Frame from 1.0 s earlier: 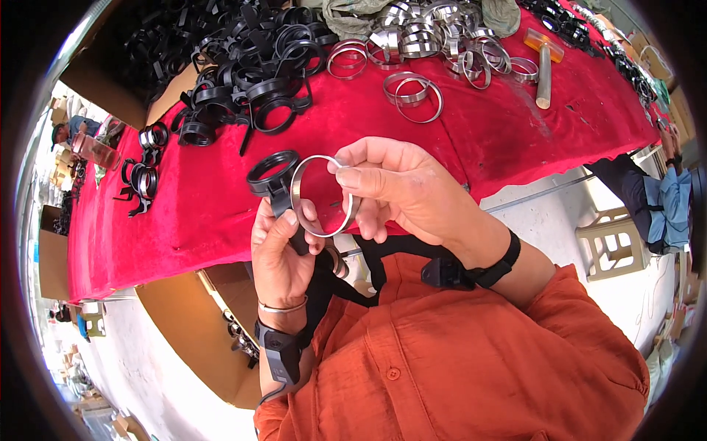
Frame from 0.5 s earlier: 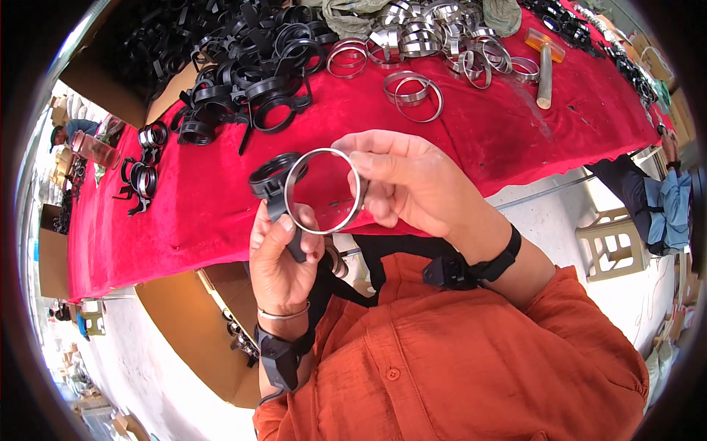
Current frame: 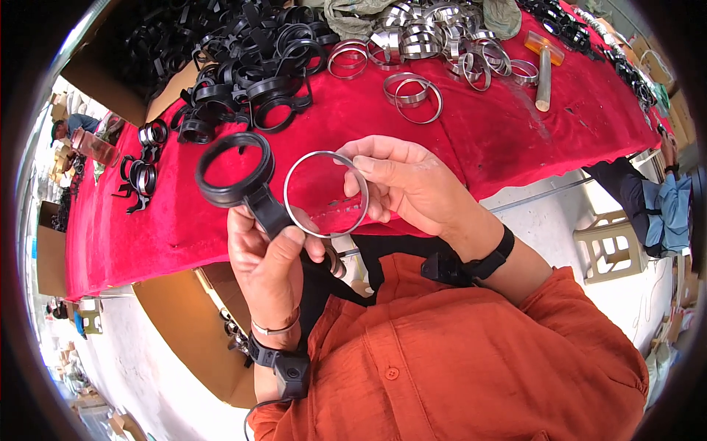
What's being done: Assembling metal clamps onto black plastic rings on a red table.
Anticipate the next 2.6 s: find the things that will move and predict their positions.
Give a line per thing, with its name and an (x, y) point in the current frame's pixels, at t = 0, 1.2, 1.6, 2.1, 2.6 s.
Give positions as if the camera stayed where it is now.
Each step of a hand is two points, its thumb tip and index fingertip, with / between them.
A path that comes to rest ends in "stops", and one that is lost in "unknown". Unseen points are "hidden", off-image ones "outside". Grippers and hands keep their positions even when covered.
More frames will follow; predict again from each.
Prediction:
black plastic ring with tab: (236, 173) (273, 182) (306, 186) (314, 188) (299, 194)
silver metal clamp ring: (326, 194) (314, 170) (313, 176) (318, 184) (300, 192)
left hand: (298, 226)/(273, 193) (268, 212)/(287, 208) (318, 232)/(321, 214) (323, 231)/(322, 211) (289, 228)/(294, 212)
right hand: (367, 158)/(344, 157) (346, 205)/(340, 200) (332, 209)/(324, 204) (327, 214)/(320, 202) (334, 186)/(323, 184)

